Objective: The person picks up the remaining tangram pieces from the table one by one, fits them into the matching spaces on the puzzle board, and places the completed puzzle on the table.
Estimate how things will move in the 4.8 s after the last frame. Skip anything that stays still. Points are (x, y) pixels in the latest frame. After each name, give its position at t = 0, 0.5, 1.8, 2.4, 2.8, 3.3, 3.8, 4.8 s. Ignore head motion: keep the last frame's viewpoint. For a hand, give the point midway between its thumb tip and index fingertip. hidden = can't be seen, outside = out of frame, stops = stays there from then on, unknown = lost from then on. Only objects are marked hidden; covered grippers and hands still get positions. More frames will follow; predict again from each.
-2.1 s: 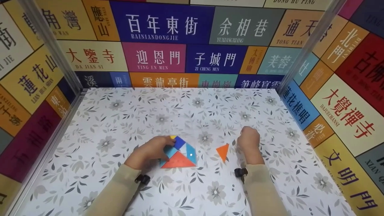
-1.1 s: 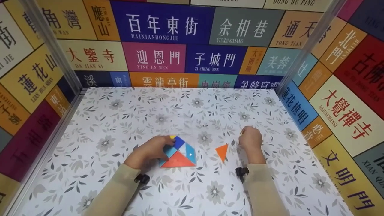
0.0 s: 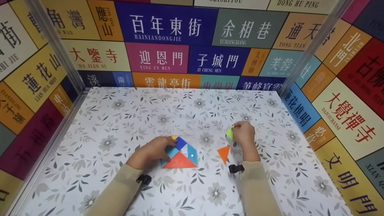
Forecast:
small lime green tangram triangle: (230, 133) (224, 133) (208, 132) (206, 133) (203, 133) (200, 135) (197, 137) (194, 138)
right hand: (237, 125) (231, 124) (216, 125) (214, 125) (211, 126) (208, 127) (204, 129) (200, 131)

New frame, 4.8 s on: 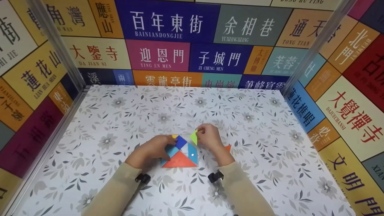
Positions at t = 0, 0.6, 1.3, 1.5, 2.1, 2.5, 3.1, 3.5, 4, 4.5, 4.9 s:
small lime green tangram triangle: (194, 137) (192, 139) (190, 140) (189, 141) (187, 143) (186, 144) (185, 145) (185, 147) stops
right hand: (201, 130) (198, 131) (196, 132) (195, 133) (193, 135) (192, 136) (191, 137) (191, 139) stops

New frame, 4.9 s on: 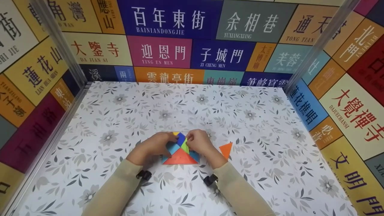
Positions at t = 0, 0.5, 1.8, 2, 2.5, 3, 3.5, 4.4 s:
left hand: (179, 146) (178, 146) (182, 152) (186, 153) (192, 152) stops
right hand: (193, 139) (192, 139) (194, 135) (198, 129) (209, 122) (218, 122) (227, 136) (226, 143)

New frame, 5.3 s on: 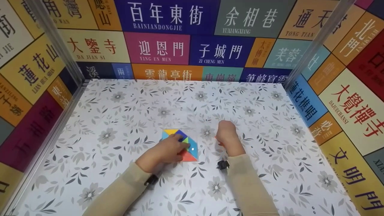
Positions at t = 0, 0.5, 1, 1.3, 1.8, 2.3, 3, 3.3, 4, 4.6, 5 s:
right hand: (223, 131) (224, 130) (223, 127) (222, 127) (222, 127) (220, 127) (220, 126) (220, 126) (225, 120) (227, 117) (225, 114)

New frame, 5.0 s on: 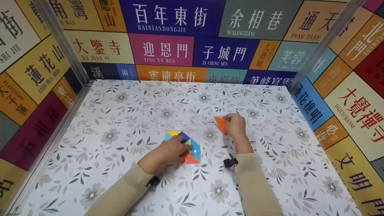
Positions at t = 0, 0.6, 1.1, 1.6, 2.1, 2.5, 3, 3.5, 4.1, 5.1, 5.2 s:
orange tangram triangle: (221, 124) (218, 121) (219, 118) (221, 116) (219, 117) (213, 118) (210, 119) (209, 119) (206, 121) (203, 123) (203, 122)
right hand: (228, 117) (226, 114) (227, 111) (229, 108) (228, 110) (221, 110) (218, 111) (216, 111) (214, 113) (210, 114) (210, 115)

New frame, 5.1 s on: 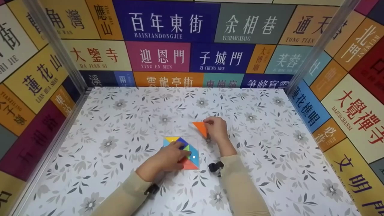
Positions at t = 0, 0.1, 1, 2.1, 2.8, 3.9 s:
orange tangram triangle: (201, 128) (201, 128) (199, 130) (196, 132) (194, 134) (192, 136)
right hand: (208, 120) (208, 120) (205, 122) (202, 124) (200, 126) (197, 128)

